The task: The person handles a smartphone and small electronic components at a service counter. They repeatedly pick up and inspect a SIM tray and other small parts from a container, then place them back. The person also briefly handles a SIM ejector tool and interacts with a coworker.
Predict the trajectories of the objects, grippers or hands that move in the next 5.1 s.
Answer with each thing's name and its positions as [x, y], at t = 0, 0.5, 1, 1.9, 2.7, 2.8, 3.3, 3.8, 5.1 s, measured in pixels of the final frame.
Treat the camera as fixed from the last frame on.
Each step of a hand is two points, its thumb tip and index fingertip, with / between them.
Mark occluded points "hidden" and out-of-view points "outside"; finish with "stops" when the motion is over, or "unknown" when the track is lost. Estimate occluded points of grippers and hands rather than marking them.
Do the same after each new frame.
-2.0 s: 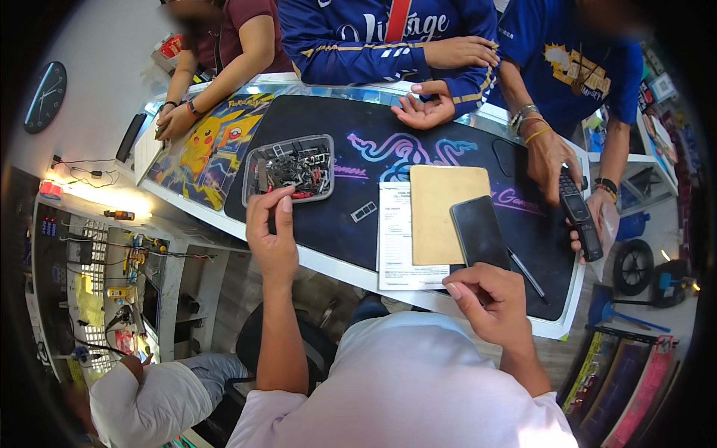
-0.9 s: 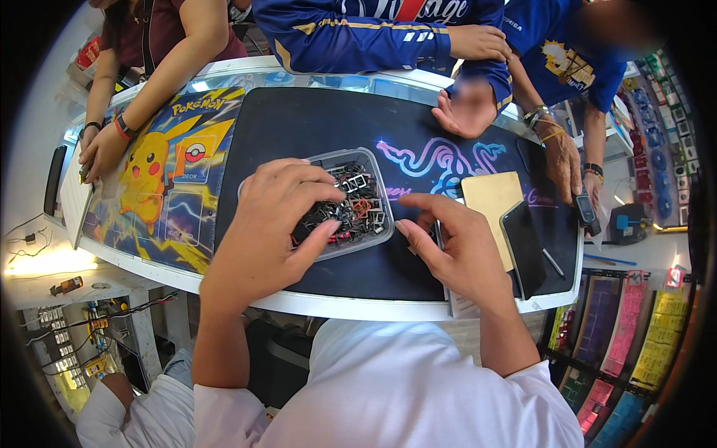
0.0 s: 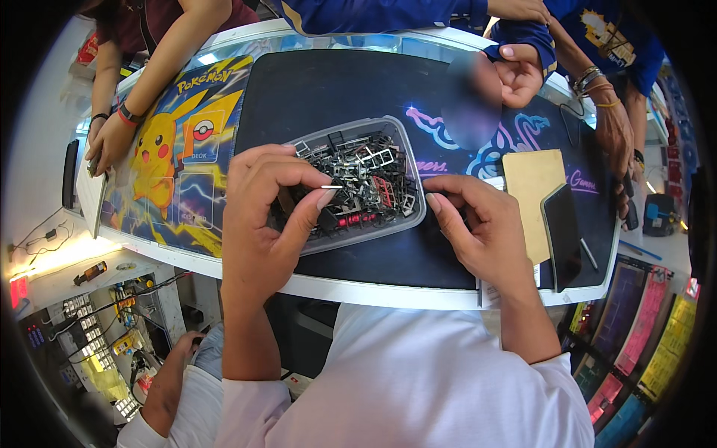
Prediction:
thin black SIM tray: hidden hidden hidden hidden [334, 177] [334, 176] [363, 169] [382, 204] hidden
left hand: [322, 197]/[319, 179] [350, 185]/[356, 155] [389, 181]/[391, 150] [378, 177]/[389, 155] [346, 206]/[338, 155] [342, 205]/[333, 151] [343, 190]/[330, 161] [364, 213]/[366, 192] [437, 219]/[434, 203]
right hand: [435, 198]/[429, 184] [436, 195]/[430, 184] [433, 200]/[429, 185] [430, 206]/[429, 190] [398, 208]/[385, 176] [373, 189]/[355, 176] [388, 183]/[382, 169] [409, 172]/[388, 214] [446, 212]/[424, 195]

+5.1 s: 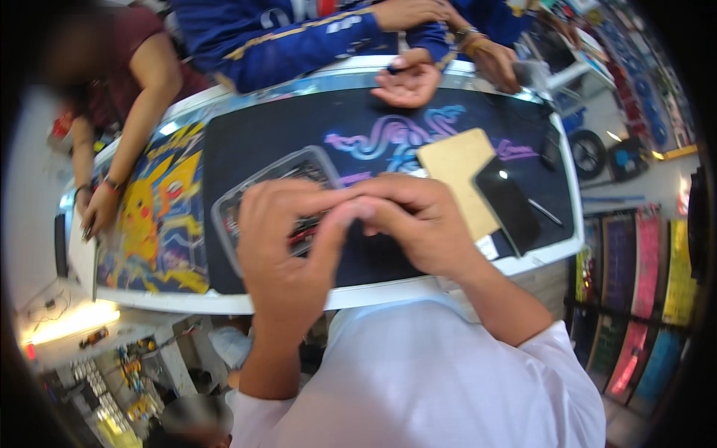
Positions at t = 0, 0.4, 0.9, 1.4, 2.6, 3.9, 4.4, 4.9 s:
thin black SIM tray: hidden [366, 210] [417, 205] [470, 196] [489, 184] [473, 193] [427, 184] [470, 178]
small white SIM card: hidden [409, 188] [438, 187] [491, 177] [504, 179] [474, 193] [473, 186] [471, 179]
left hand: [349, 212]/[339, 199] [354, 214]/[350, 209] [405, 209]/[399, 203] [452, 192]/[455, 192] [477, 187]/[471, 185] [469, 199]/[460, 187] [421, 182]/[415, 180] [460, 171]/[459, 174]
right hand: [356, 206]/[341, 199] [422, 181]/[399, 153] [459, 186]/[430, 145] [505, 180]/[498, 122] [505, 187]/[487, 174] [495, 201]/[486, 184] [495, 226]/[509, 172] [522, 189]/[499, 158]

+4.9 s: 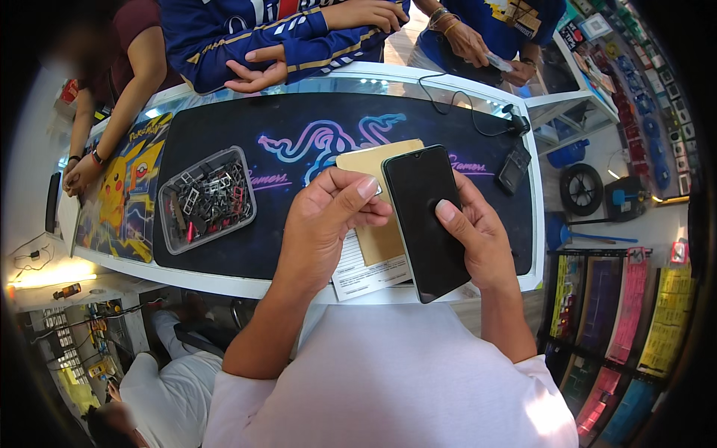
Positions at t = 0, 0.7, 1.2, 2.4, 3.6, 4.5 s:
black smartphone with mint-green edge: [427, 222] [418, 215] [418, 215] [417, 233] [416, 211] [406, 226]
thin black SIM tray: [376, 189] [379, 179] [376, 174] hidden hidden [377, 184]
left hand: [362, 180]/[367, 183] [369, 173]/[370, 181] [362, 167]/[367, 174] [371, 182]/[371, 147] [365, 192]/[364, 182] [376, 186]/[372, 190]
right hand: [441, 207]/[430, 171] [422, 205]/[427, 164] [425, 203]/[423, 164] [430, 206]/[394, 175] [417, 214]/[432, 161] [422, 189]/[413, 171]

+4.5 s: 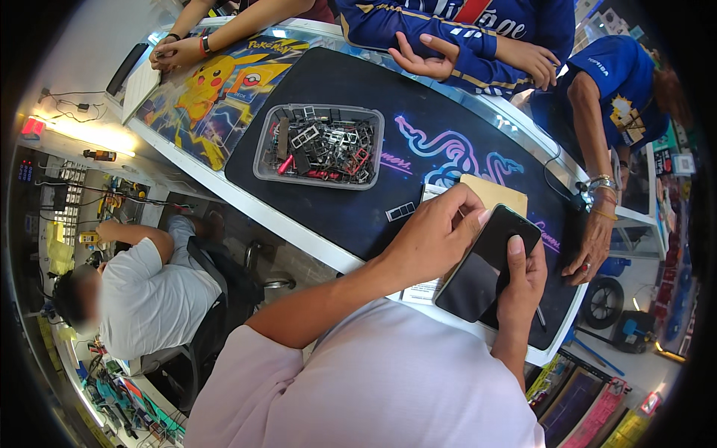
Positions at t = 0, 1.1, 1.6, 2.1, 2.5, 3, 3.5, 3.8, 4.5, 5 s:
black smartphone with mint-green edge: [487, 263] [495, 262] [489, 253] [484, 206] stops
thin black SIM tray: [485, 216] [481, 214] [480, 215] [475, 230] [425, 224] [355, 217] [379, 177] [375, 184] [373, 175] [372, 163]
small white SIM card: [485, 216] [482, 216] [481, 216] [441, 222] [395, 228] [273, 219] hidden hidden hidden hidden
left hand: [484, 217]/[477, 219] [480, 205]/[475, 213] [479, 208]/[473, 219] [464, 218]/[474, 245] [381, 231]/[387, 227] [307, 203]/[316, 192] [262, 166]/[268, 136] [269, 163]/[277, 134] [286, 173]/[295, 145] [291, 170]/[305, 132]
right hand: [517, 240]/[512, 220] [516, 229]/[508, 214] [500, 240]/[523, 210] [470, 248]/[479, 230] [466, 202]/[455, 199] [362, 209]/[370, 209] [384, 177]/[388, 176] [381, 182]/[386, 183] [379, 177]/[382, 177] [377, 168]/[381, 168]

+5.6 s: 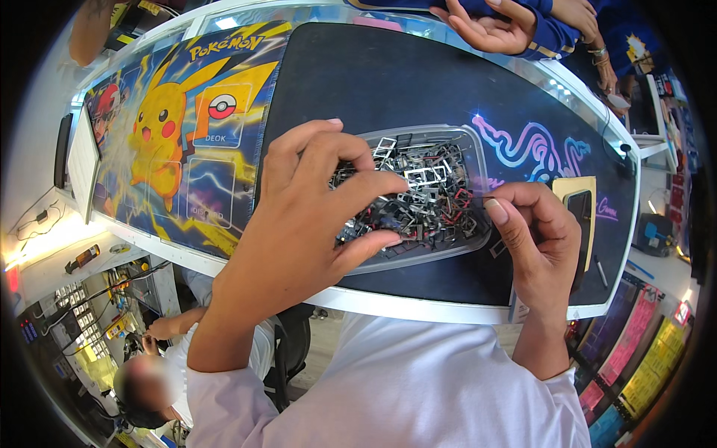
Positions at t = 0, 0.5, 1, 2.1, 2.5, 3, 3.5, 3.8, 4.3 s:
thin black SIM tray: [478, 197] [478, 197] [473, 195] [479, 190] [473, 190] [460, 206] [537, 276] [591, 279] [629, 296]
dark SIM tray with blue edge: hidden hidden hidden [374, 200] [386, 199] [403, 191] [526, 288] [586, 287] [625, 306]
left hand: [380, 243]/[389, 191] [363, 222]/[360, 159] [366, 232]/[368, 172] [351, 210]/[369, 194] [372, 207]/[402, 186] [399, 212]/[396, 172] [506, 287]/[539, 272] [580, 296]/[579, 273] [621, 321]/[629, 280]
right hand: [488, 205]/[490, 200] [489, 203]/[490, 200] [485, 203]/[488, 199] [489, 194]/[491, 188] [487, 194]/[481, 188] [468, 228]/[457, 191] [559, 273]/[522, 281] [602, 292]/[580, 285] [641, 298]/[621, 300]

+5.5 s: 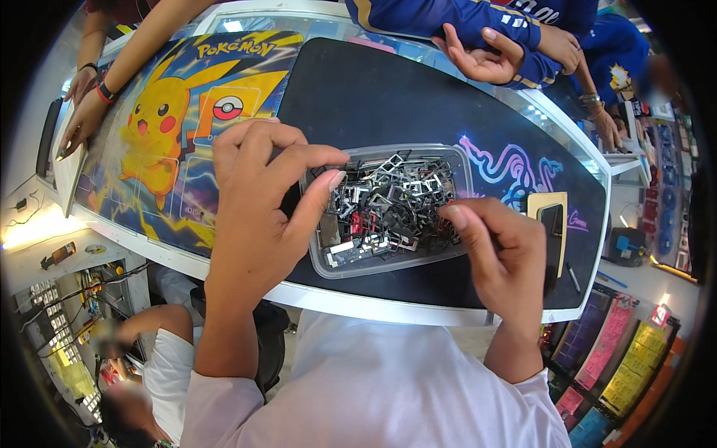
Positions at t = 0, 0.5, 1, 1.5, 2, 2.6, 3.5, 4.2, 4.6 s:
thin black SIM tray: [441, 208] [439, 197] [437, 195] [445, 192] [441, 198] [441, 197] [442, 200] [458, 227] hidden
silver-white SIM tray: hidden hidden hidden hidden hidden [346, 214] [359, 234] [448, 226] [476, 239]
left hand: [324, 181]/[333, 163] [344, 224]/[341, 179] [335, 227]/[330, 188] [343, 243]/[341, 223] [326, 217]/[333, 199] [335, 221]/[334, 203] [360, 240]/[348, 221] [449, 242]/[450, 185] [467, 241]/[467, 211]
right hand: [453, 208]/[449, 211] [449, 206]/[448, 196] [446, 201]/[445, 194] [453, 198]/[451, 190] [449, 205]/[446, 194] [450, 204]/[446, 197] [452, 206]/[446, 199] [463, 239]/[450, 243] [506, 216]/[465, 270]

